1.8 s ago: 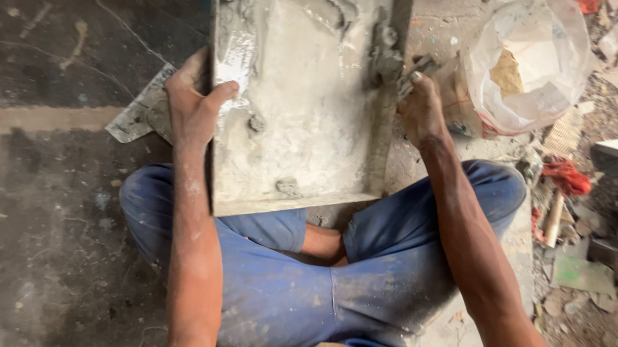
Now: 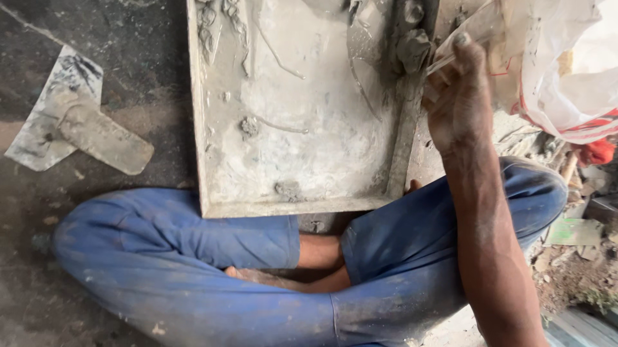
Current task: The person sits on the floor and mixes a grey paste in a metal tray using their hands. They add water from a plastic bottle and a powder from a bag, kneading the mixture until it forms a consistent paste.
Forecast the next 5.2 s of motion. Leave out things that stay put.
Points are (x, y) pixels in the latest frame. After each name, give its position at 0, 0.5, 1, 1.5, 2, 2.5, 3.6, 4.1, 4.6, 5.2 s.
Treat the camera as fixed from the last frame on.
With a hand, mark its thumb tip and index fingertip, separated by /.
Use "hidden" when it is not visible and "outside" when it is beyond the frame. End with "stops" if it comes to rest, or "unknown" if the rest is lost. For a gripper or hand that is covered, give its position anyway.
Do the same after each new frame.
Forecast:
small rectangular metal scraper: (462, 43) (505, 65) (413, 106) (377, 119) (456, 87) hidden (436, 122) stops
right hand: (461, 47)/(449, 43) (555, 95)/(489, 38) (410, 91)/(403, 85) (371, 114)/(371, 101) (448, 76)/(444, 64) (360, 69)/(374, 29) outside outside unknown

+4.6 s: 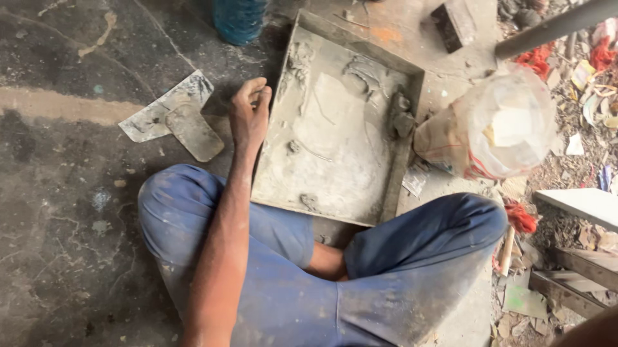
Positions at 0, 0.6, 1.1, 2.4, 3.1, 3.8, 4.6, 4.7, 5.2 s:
lump of grey paste: (402, 119) (402, 119) (402, 119) (405, 110) (394, 117) (396, 116) (399, 109) stops
left hand: (271, 77)/(266, 67) (278, 88)/(274, 77) (281, 87)/(276, 75) (290, 85)/(285, 73) stops

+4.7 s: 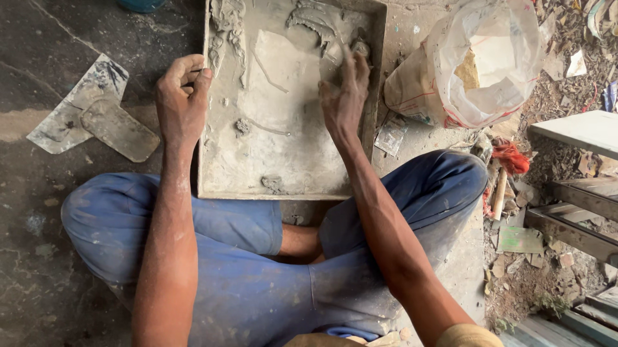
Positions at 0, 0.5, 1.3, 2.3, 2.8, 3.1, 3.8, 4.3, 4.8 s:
lump of grey paste: (354, 63) (349, 59) (347, 67) (343, 66) (343, 56) (330, 56) (288, 70) (274, 76) (274, 76)
left hand: (212, 62)/(206, 47) (213, 59)/(205, 43) (206, 54)/(196, 37) (200, 48)/(193, 32) (203, 54)/(193, 35) (209, 55)/(201, 37) (201, 52)/(192, 34) (214, 67)/(200, 54) (214, 79)/(212, 79)
right hand: (322, 72)/(346, 27) (289, 64)/(343, 14) (351, 44)/(356, 38) (348, 77)/(358, 79) (320, 30)/(364, 8) (308, 53)/(334, 18) (294, 29)/(303, 53) outside outside

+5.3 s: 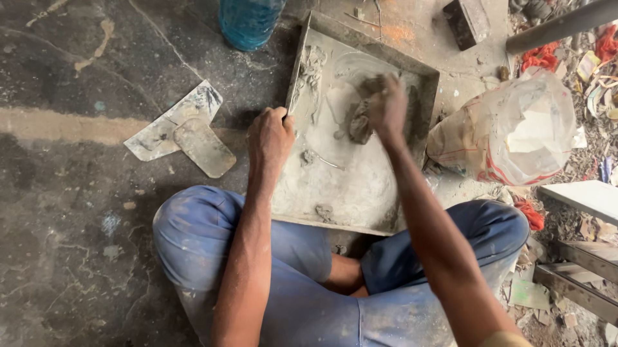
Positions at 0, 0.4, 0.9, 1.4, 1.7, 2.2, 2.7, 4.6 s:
lump of grey paste: (363, 118) (364, 117) (358, 113) (352, 127) (352, 127) (352, 127) (341, 129) (346, 123)
left hand: (295, 109)/(287, 111) (297, 110)/(288, 113) (297, 100)/(289, 108) (288, 103)/(291, 96) (285, 100)/(292, 93) (277, 85)/(277, 68) (280, 81)/(281, 68) (301, 89)/(293, 75)
right hand: (372, 74)/(359, 65) (381, 80)/(371, 71) (371, 66)/(369, 50) (304, 50)/(291, 42) (281, 84)/(287, 88) (275, 143)/(274, 134) (308, 127)/(300, 113) (353, 121)/(348, 128)

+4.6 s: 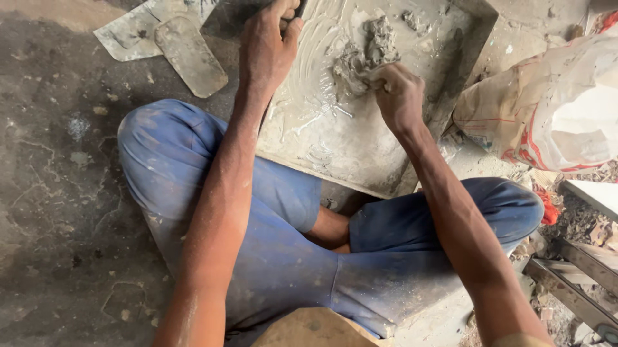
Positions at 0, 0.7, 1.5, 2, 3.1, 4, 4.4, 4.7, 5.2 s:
lump of grey paste: (365, 60) (380, 58) (375, 55) (371, 44) (380, 38) (374, 44) (377, 35) (375, 40) (373, 40)
left hand: outside (313, 6)/outside (310, 11)/outside (310, 10)/outside outside outside outside outside outside
right hand: (374, 59)/(366, 67) (376, 59)/(381, 48) (380, 65)/(380, 65) (367, 77)/(365, 84) (390, 22)/(376, 13) (405, 30)/(405, 55) (383, 18)/outside outside (427, 63)/(420, 53)

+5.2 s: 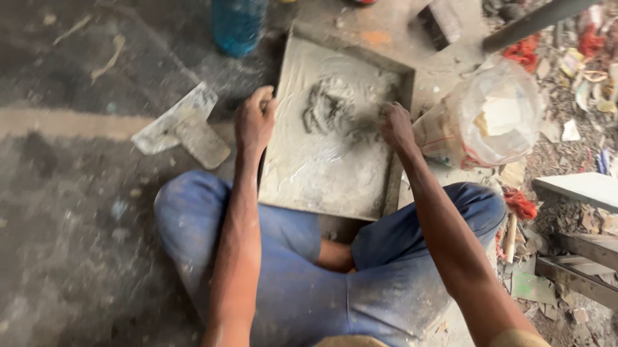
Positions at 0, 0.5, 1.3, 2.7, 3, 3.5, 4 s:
left hand: (283, 81)/(277, 66) (281, 79)/(275, 65) (277, 82)/(271, 69) (301, 199)/(287, 193) (303, 196)/(292, 191) (296, 200)/(288, 195) (309, 205)/(282, 199)
right hand: (373, 112)/(366, 107) (335, 75)/(342, 72) (339, 121)/(324, 116) (338, 94)/(347, 94) (337, 97)/(335, 99) (341, 108)/(341, 101) (344, 98)/(343, 95)

